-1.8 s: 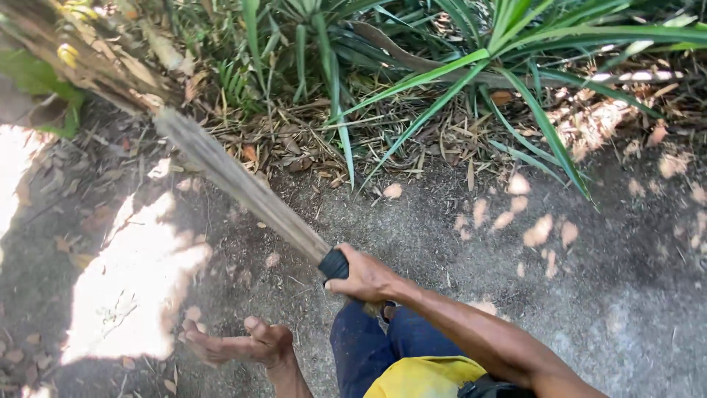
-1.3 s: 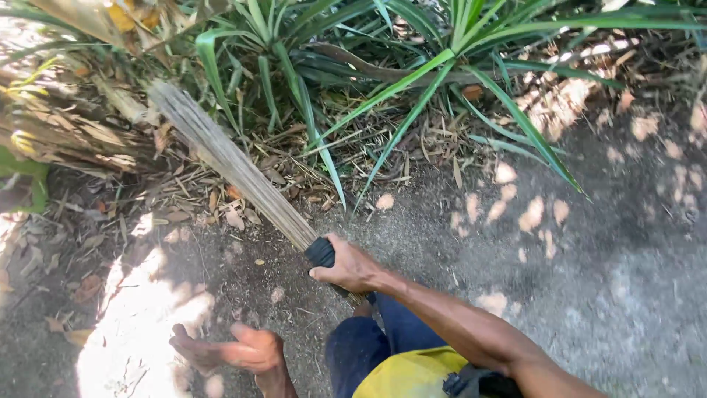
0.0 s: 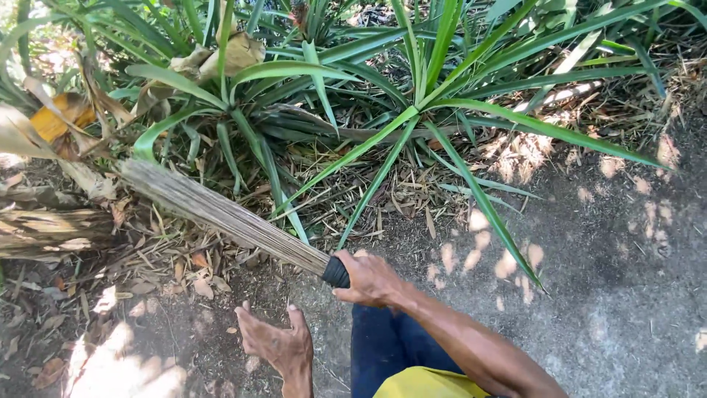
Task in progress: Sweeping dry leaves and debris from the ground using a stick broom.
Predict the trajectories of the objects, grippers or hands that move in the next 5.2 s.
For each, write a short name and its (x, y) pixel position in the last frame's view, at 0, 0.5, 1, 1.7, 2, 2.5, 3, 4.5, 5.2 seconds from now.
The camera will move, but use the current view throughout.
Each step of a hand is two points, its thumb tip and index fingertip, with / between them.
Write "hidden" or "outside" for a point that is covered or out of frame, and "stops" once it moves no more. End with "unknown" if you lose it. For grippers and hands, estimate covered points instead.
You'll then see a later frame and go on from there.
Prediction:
stick broom with black wrapped handle: (249, 229) (236, 251) (198, 328) (189, 370) (182, 380) outside outside outside outside
left hand: (292, 306)/(236, 308) (279, 332)/(219, 354) (253, 386)/outside outside outside outside outside outside outside
right hand: (338, 292)/(337, 256) (327, 302)/(325, 267) (298, 336)/(285, 308) (284, 372)/(268, 343) (276, 393)/(266, 359) outside outside outside outside

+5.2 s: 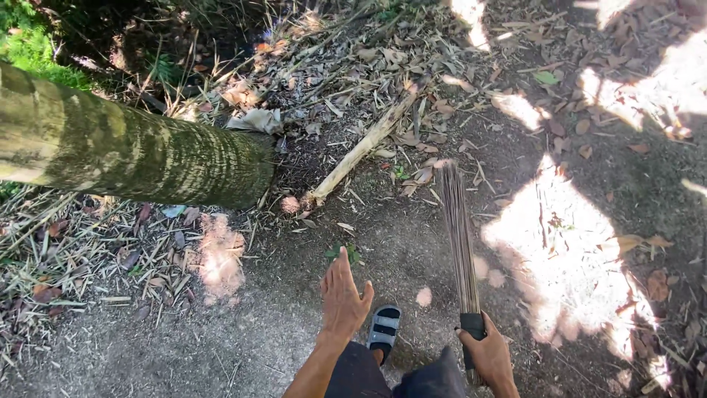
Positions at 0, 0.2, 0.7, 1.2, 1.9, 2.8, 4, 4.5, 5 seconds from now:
stick broom with black wrapped handle: (462, 263) (455, 264) (439, 255) (443, 237) (503, 216) (464, 202) (492, 139) (547, 102) (563, 129)
left hand: (369, 282)/(341, 249) (364, 285)/(335, 253) (349, 293)/(316, 264) (368, 269)/(337, 234) (471, 258)/(447, 216) (410, 243)/(385, 208) (434, 173)/(415, 132) (516, 161)/(493, 123) (543, 159)/(520, 122)
right hand: (459, 331)/(481, 313) (455, 324)/(468, 311) (440, 314)/(454, 307) (445, 296)/(456, 286) (504, 281)/(513, 271) (460, 260)/(473, 254) (484, 196)/(498, 190) (539, 164)/(546, 159) (553, 185)/(559, 181)

